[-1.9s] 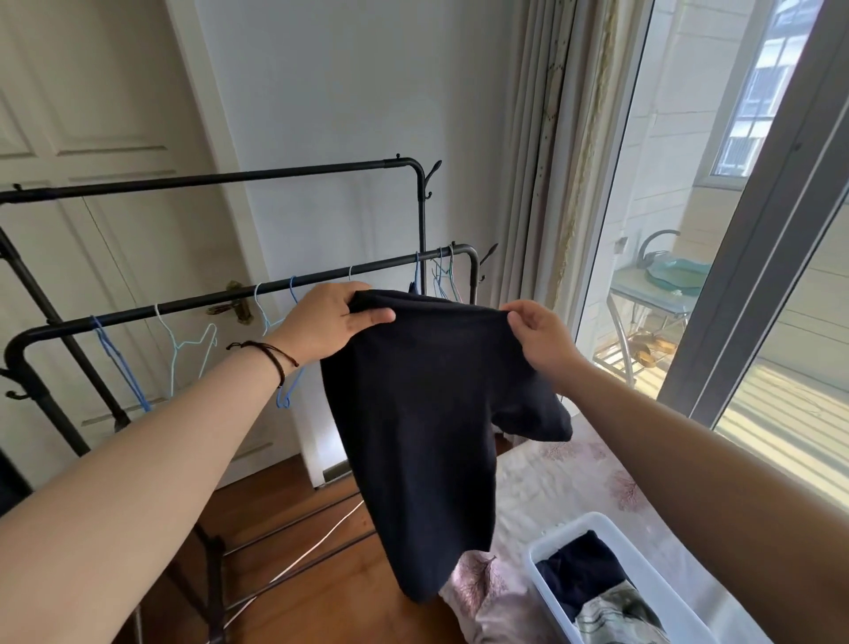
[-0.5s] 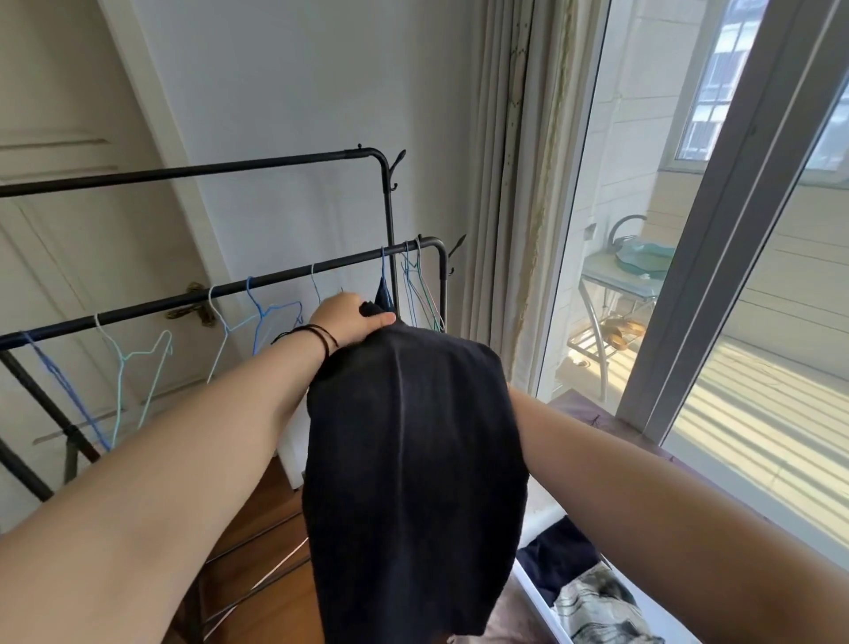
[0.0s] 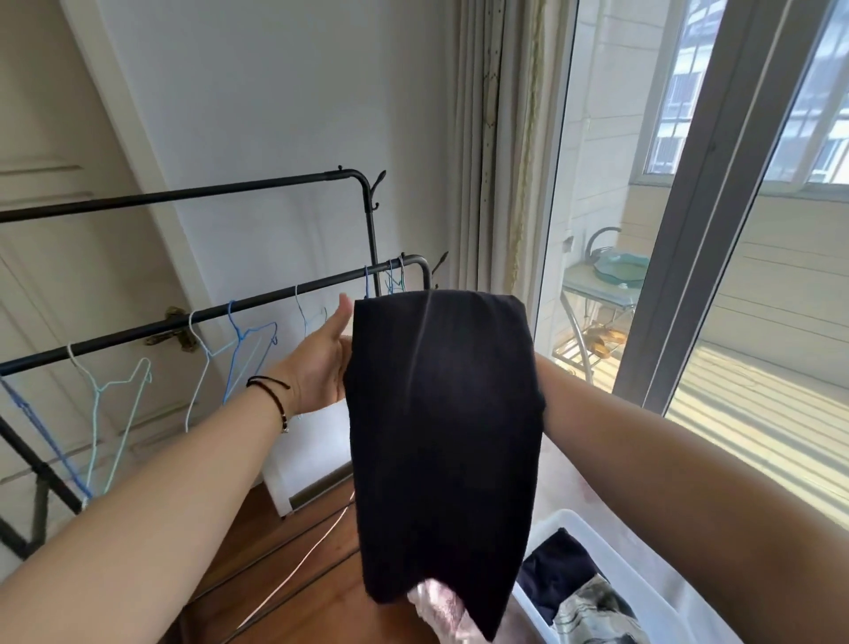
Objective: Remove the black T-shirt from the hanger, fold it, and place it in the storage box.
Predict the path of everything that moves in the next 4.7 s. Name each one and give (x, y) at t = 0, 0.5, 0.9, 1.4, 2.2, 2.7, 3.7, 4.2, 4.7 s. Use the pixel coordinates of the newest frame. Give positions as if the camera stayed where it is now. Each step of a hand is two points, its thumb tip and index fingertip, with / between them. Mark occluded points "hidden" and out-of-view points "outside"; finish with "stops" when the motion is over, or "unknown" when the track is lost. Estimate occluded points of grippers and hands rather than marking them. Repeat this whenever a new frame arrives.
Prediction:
plain black T-shirt: (444, 445) (451, 421) (429, 436) (439, 402) (425, 432) (437, 416) (431, 403) (431, 397) (440, 385)
left hand: (351, 291)/(400, 347) (416, 335)/(416, 324) (389, 338)/(387, 336) (406, 342)/(387, 338) (392, 314)/(391, 320) (405, 364)/(365, 309) (391, 367)/(382, 353) (399, 339)/(400, 332) (404, 339)/(414, 356)

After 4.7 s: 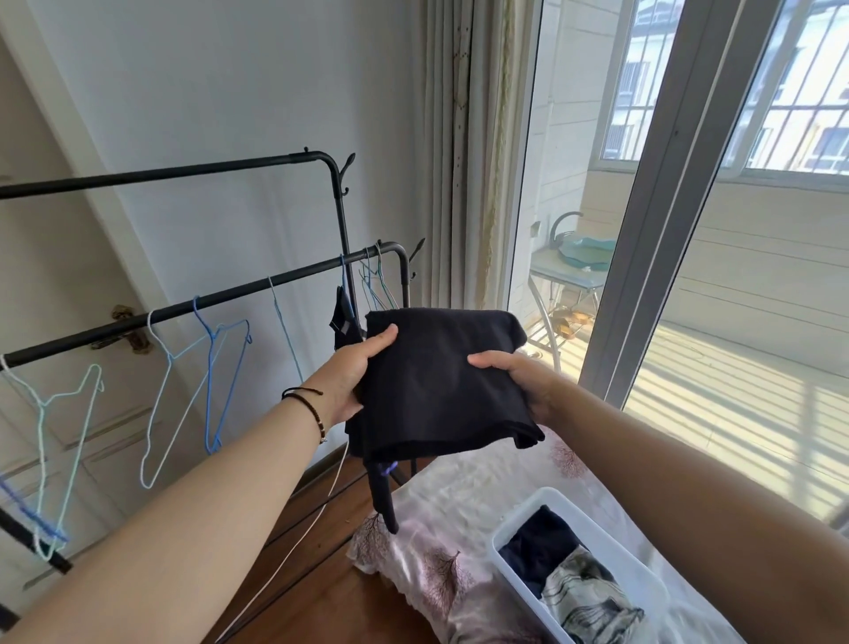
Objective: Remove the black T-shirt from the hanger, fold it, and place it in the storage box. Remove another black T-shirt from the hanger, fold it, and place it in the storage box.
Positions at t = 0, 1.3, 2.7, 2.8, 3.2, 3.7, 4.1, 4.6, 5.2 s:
plain black T-shirt: (440, 378) (589, 469) (549, 544) (549, 547) (559, 553) (542, 549) (540, 555) (547, 530) (547, 530)
left hand: (402, 331)/(411, 349) (543, 443)/(544, 446) (532, 511)/(548, 507) (545, 510)/(557, 512) (549, 541)/(559, 524) (522, 569)/(554, 555) (530, 550)/(550, 537) (542, 460)/(538, 445) (445, 379)/(435, 366)
right hand: (468, 365)/(463, 370) (612, 479)/(602, 477) (549, 564)/(543, 567) (544, 570)/(540, 583) (586, 562)/(592, 564) (555, 555)/(559, 527) (555, 539)/(553, 521) (545, 461)/(543, 454) (455, 380)/(444, 368)

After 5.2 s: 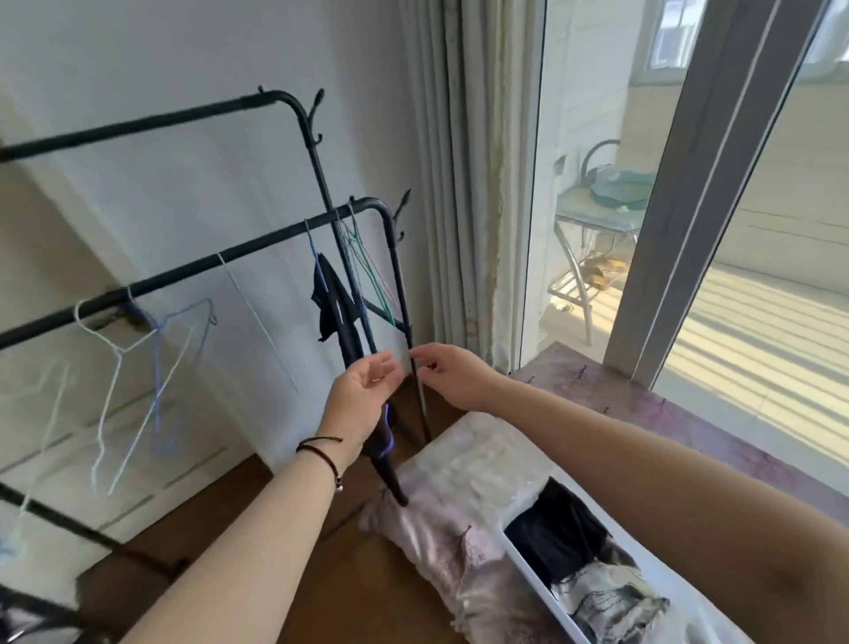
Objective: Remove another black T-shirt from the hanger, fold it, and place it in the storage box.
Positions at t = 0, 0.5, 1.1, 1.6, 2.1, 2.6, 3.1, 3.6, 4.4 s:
black T-shirt with blue logos: (348, 332) (348, 332) (336, 355) (359, 362) (412, 397) (461, 436) (421, 476) (332, 439) (299, 371)
blue wire hanger: (316, 258) (316, 258) (309, 253) (302, 238) (365, 253) (496, 242) (460, 326) (338, 315) (286, 271)
left hand: (403, 371)/(394, 353) (286, 300)/(280, 287) (284, 268)/(282, 260) (295, 252)/(286, 242) (308, 271)/(328, 272) (357, 299)/(360, 324) (372, 306)/(381, 317) (298, 315)/(297, 327) (257, 258)/(272, 265)
right hand: (418, 370)/(408, 354) (317, 293)/(312, 283) (307, 266)/(309, 275) (306, 239)/(316, 257) (369, 255)/(377, 274) (546, 255)/(555, 297) (469, 278)/(463, 301) (322, 265)/(325, 279) (295, 262)/(307, 270)

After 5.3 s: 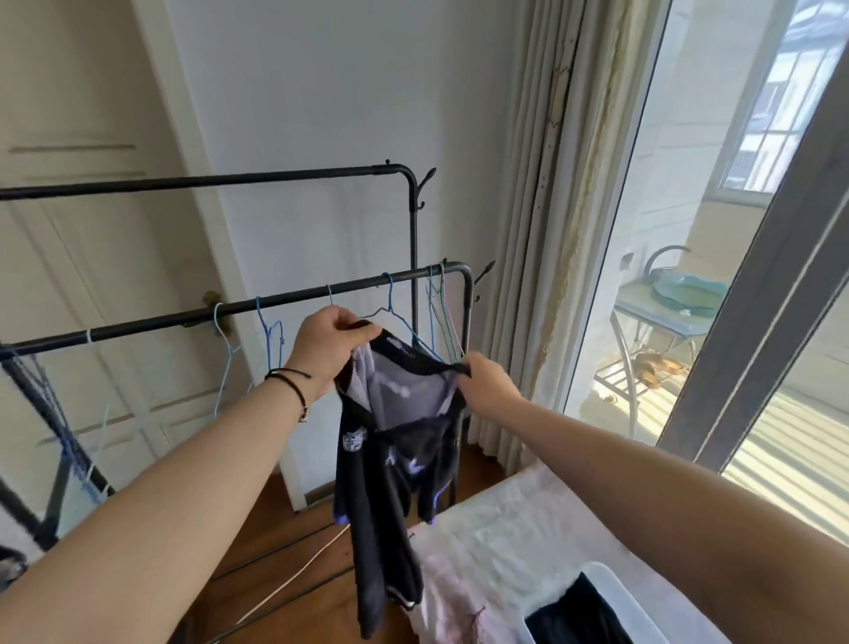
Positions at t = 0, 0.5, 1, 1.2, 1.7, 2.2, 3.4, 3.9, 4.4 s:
black T-shirt with blue logos: (395, 451) (477, 574) (461, 598) (429, 610) (399, 531) (395, 515) (367, 473) (419, 442) (405, 474)
left hand: (381, 328)/(360, 330) (316, 406)/(328, 384) (365, 406)/(365, 390) (300, 458)/(308, 403) (302, 338)/(305, 366) (389, 377)/(415, 355) (340, 336)/(327, 333) (358, 314)/(370, 308) (380, 302)/(369, 296)
right hand: (461, 374)/(461, 380) (576, 379)/(567, 390) (562, 405)/(533, 382) (563, 405)/(536, 385) (480, 341)/(482, 363) (374, 354)/(382, 356) (476, 397)/(465, 398) (509, 336)/(497, 343) (502, 378)/(483, 362)

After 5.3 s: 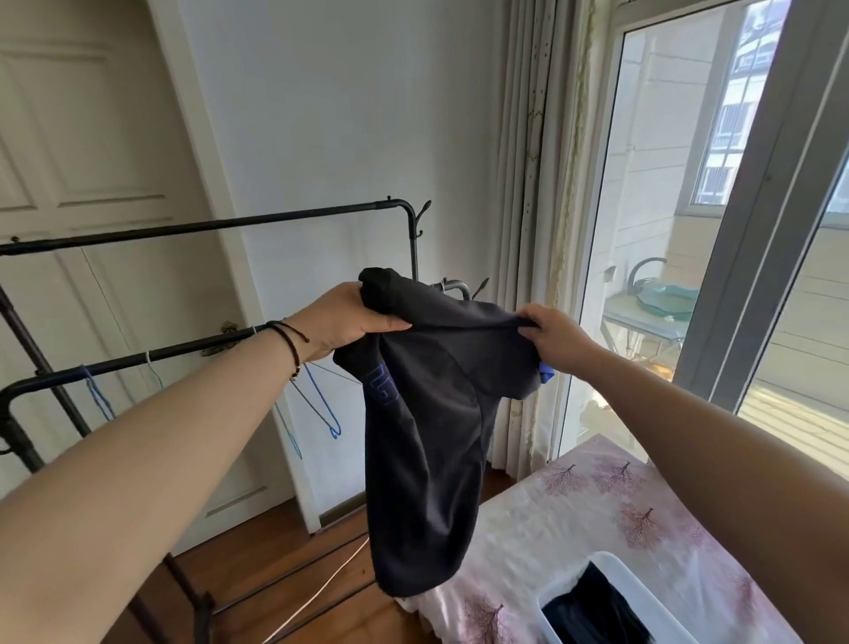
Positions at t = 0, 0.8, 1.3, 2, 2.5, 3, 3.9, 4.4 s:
black T-shirt with blue logos: (431, 418) (463, 428) (448, 448) (481, 453) (482, 405) (460, 440) (481, 455) (464, 364)
left hand: (410, 323)/(408, 308) (467, 289)/(474, 285) (441, 298)/(432, 286) (431, 304)/(455, 348) (471, 343)/(477, 342) (438, 360)/(442, 358) (436, 327)/(441, 314) (446, 313)/(427, 268)
right hand: (522, 327)/(510, 326) (470, 409)/(455, 411) (480, 422)/(481, 430) (513, 355)/(514, 371) (502, 343)/(510, 353) (494, 356)/(490, 350) (510, 308)/(519, 310) (526, 297)/(497, 306)

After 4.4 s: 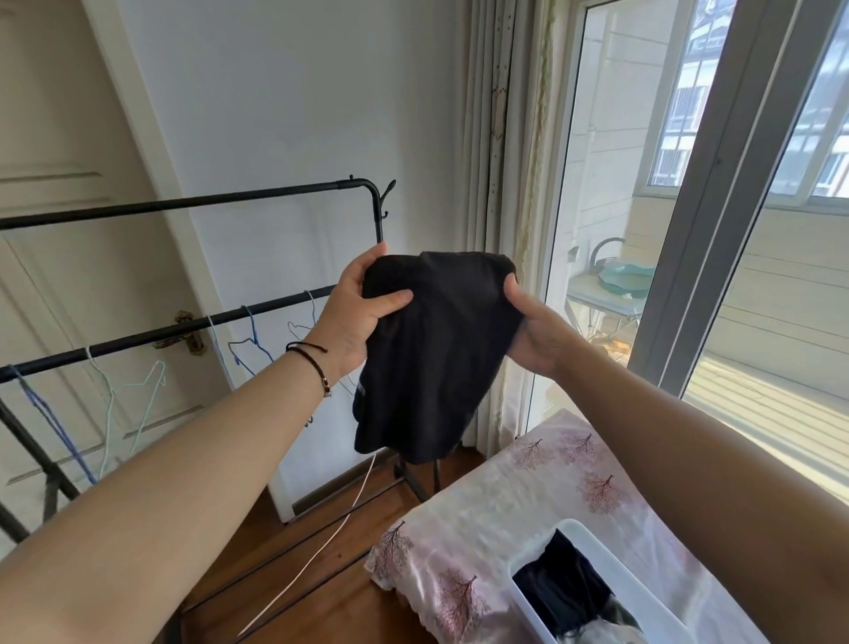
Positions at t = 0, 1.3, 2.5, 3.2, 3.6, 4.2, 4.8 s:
black T-shirt with blue logos: (431, 348) (436, 401) (452, 396) (504, 414) (563, 446) (633, 513) (621, 613)
left hand: (411, 296)/(391, 250) (404, 353)/(405, 322) (405, 340)/(399, 324) (465, 343)/(471, 352) (530, 402)/(531, 407) (597, 466)/(602, 466) (591, 567)/(596, 572)
right hand: (492, 278)/(464, 288) (453, 352)/(484, 309) (484, 347)/(484, 335) (531, 382)/(525, 384) (595, 411)/(589, 420) (673, 498)/(666, 505) (655, 610)/(643, 607)

